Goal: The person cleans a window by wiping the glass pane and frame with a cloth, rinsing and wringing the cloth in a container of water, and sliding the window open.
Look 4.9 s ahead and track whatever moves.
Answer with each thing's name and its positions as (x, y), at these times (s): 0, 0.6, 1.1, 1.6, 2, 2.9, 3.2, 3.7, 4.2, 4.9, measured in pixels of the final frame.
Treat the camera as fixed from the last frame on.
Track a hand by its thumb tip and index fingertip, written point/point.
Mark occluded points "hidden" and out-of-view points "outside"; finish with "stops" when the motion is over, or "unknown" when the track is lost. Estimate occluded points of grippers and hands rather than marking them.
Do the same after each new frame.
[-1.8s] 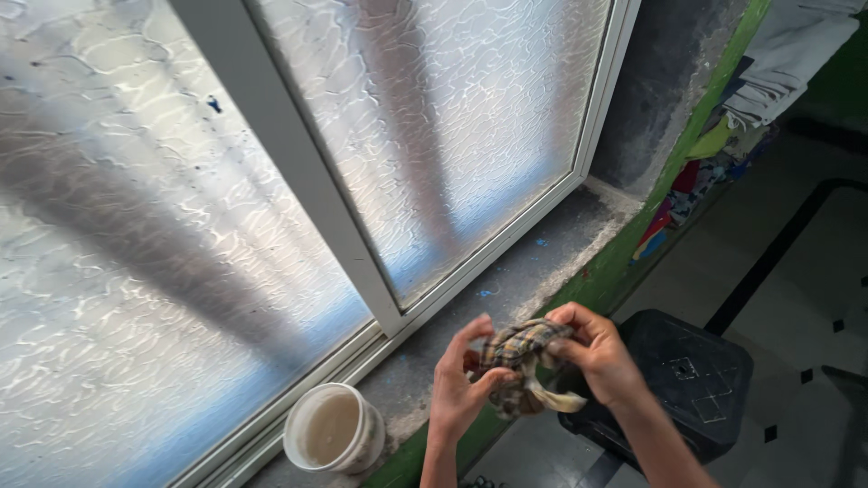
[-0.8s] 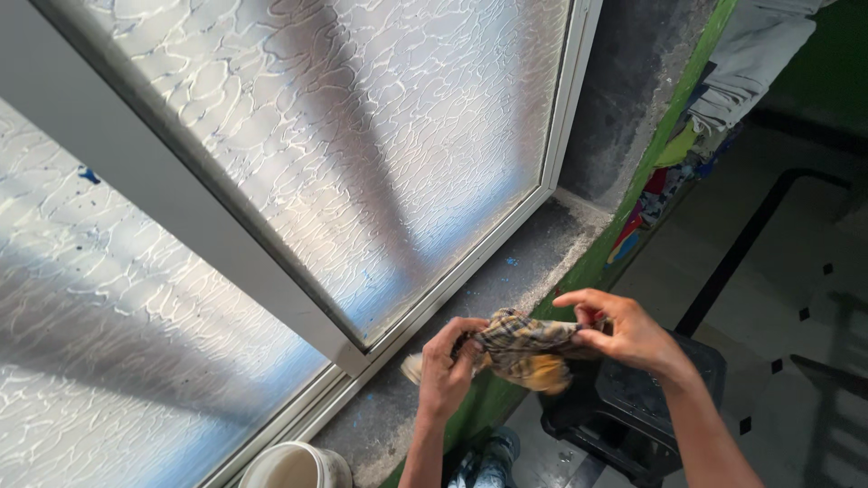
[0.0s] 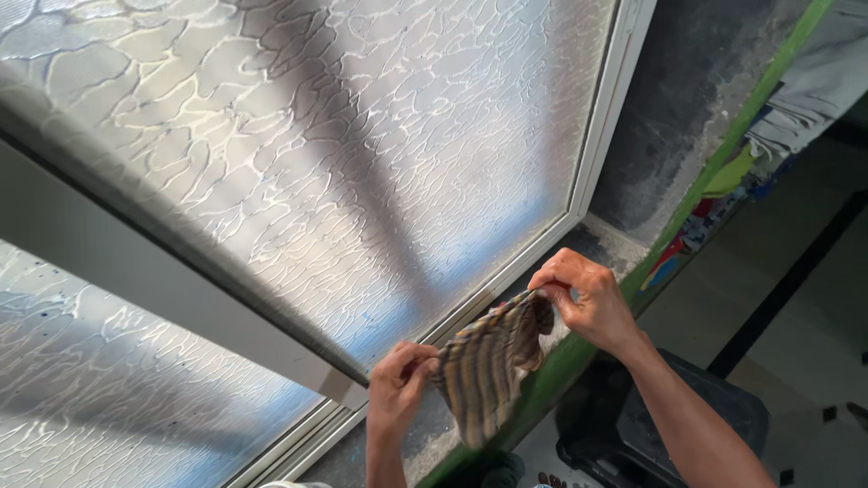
yellow plaid cloth: (488, 363) (309, 190) (426, 327) (373, 332) (391, 378) (242, 261) (346, 338) (412, 369) (468, 313) (536, 260)
left hand: (435, 363)/(434, 355) (333, 215)/(280, 198) (425, 323)/(404, 325) (379, 340)/(372, 339) (392, 389)/(383, 375) (254, 266)/(230, 241) (355, 345)/(345, 331) (437, 388)/(424, 377) (490, 328)/(485, 304) (555, 278)/(552, 256)
right hand: (542, 287)/(536, 285) (374, 174)/(359, 124) (433, 318)/(427, 309) (378, 335)/(373, 304) (398, 390)/(385, 367) (247, 277)/(238, 222) (350, 353)/(341, 319) (442, 373)/(423, 359) (496, 301)/(488, 286) (561, 251)/(557, 236)

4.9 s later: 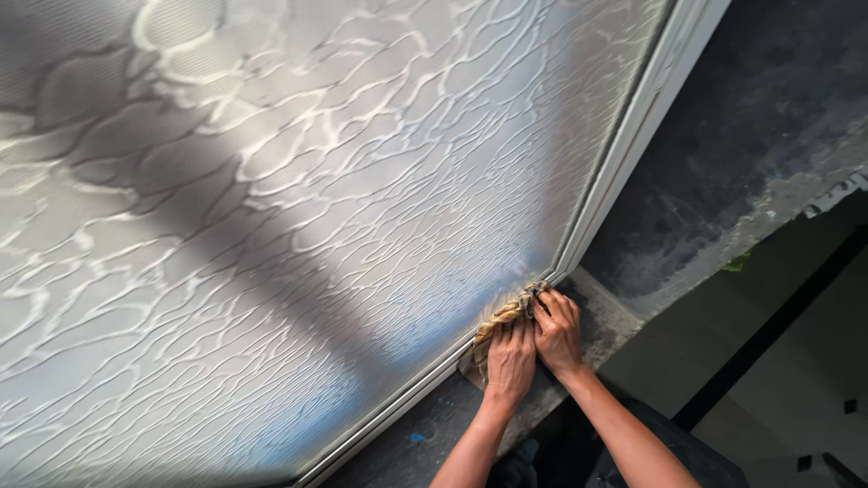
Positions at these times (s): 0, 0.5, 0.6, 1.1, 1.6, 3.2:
yellow plaid cloth: (505, 320) (517, 301) (510, 308) (495, 318) (516, 296) (570, 162)
left hand: (527, 341)/(525, 313) (533, 331)/(535, 303) (522, 337)/(525, 305) (501, 355)/(499, 320) (518, 325)/(527, 290) (524, 234)/(551, 176)
right hand: (535, 313)/(531, 295) (544, 303)/(541, 283) (544, 303)/(542, 277) (510, 315)/(519, 288) (535, 287)/(550, 268) (576, 151)/(584, 103)

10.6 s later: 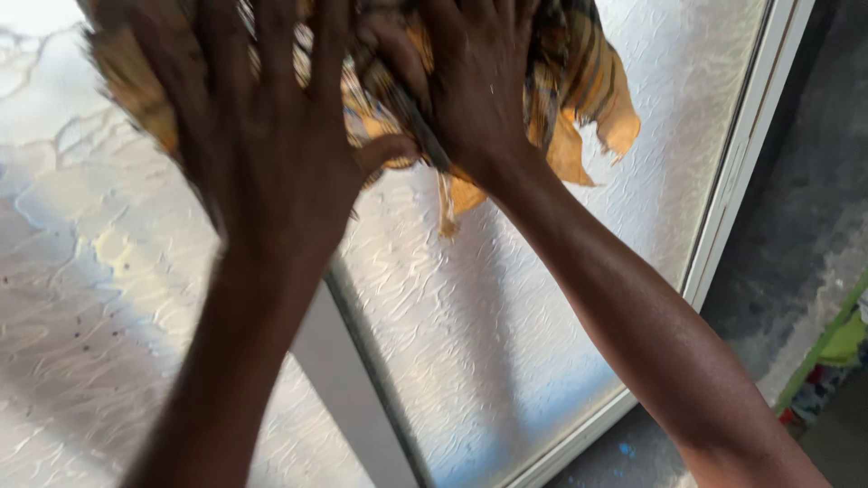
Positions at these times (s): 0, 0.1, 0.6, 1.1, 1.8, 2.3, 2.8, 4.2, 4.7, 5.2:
yellow plaid cloth: (380, 88) (400, 126) (499, 351) (498, 180) (556, 370) (477, 317) (489, 393) (656, 129) (632, 290) (601, 387)
left hand: (400, 150)/outside (427, 191)/(361, 41) (494, 410)/(461, 374) (509, 228)/(471, 144) (544, 405)/(538, 378) (471, 332)/(453, 301) (498, 431)/(470, 409) (673, 149)/(655, 100) (621, 321)/(633, 294) (602, 398)/(609, 376)
right hand: (385, 43)/outside (394, 99)/(421, 18) (482, 370)/(482, 328) (506, 167)/(517, 117) (553, 371)/(567, 331) (480, 315)/(476, 276) (476, 415)/(480, 367) (678, 96)/(669, 59) (634, 280)/(657, 261) (608, 381)/(619, 367)

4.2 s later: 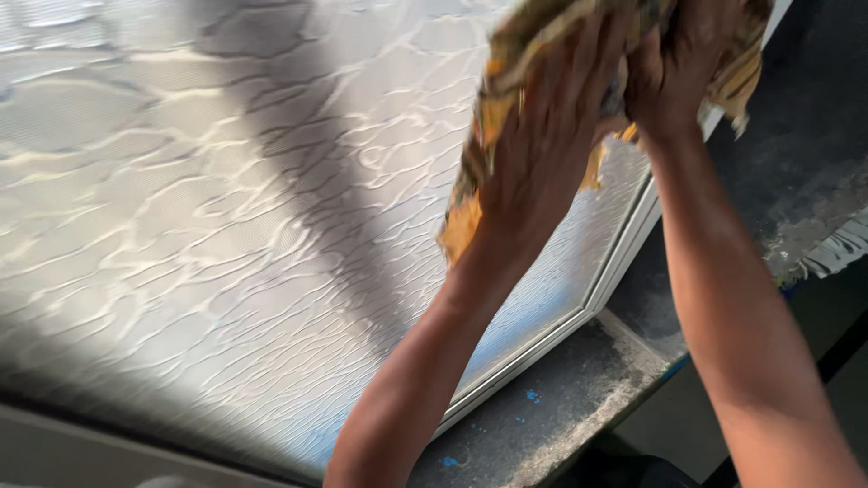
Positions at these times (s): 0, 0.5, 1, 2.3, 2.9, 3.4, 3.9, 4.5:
yellow plaid cloth: (604, 88) (562, 269) (508, 363) outside outside outside (433, 473) (478, 428)
white plastic water container: outside outside outside outside outside outside outside (476, 466)
left hand: (618, 124)/(603, 43) (537, 305)/(556, 280) (503, 379)/(516, 356) outside outside outside outside/(399, 456) (444, 441)/(449, 399)
right hand: (645, 42)/outside (570, 256)/(600, 237) (518, 356)/(536, 341) outside outside outside (452, 478)/(455, 435) (492, 471)/(475, 436)

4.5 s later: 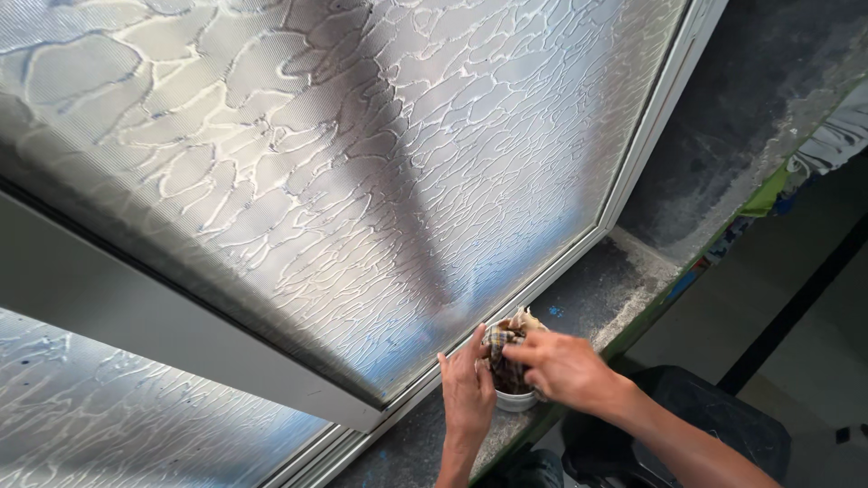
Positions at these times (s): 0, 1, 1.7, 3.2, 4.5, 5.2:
yellow plaid cloth: (511, 346) (500, 376) (495, 375) (488, 366) (479, 371) (504, 372)
white plastic water container: (514, 382) (496, 401) (482, 406) (472, 439) stops
left hand: (479, 363)/(479, 322) (465, 373)/(470, 350) (459, 385)/(469, 357) (479, 385)/(480, 344) (477, 382)/(482, 347) (490, 341)/(502, 324)
right hand: (531, 384)/(509, 354) (527, 363)/(507, 357) (497, 387)/(493, 380) (489, 358)/(489, 345) (480, 344)/(492, 340) (530, 344)/(519, 336)

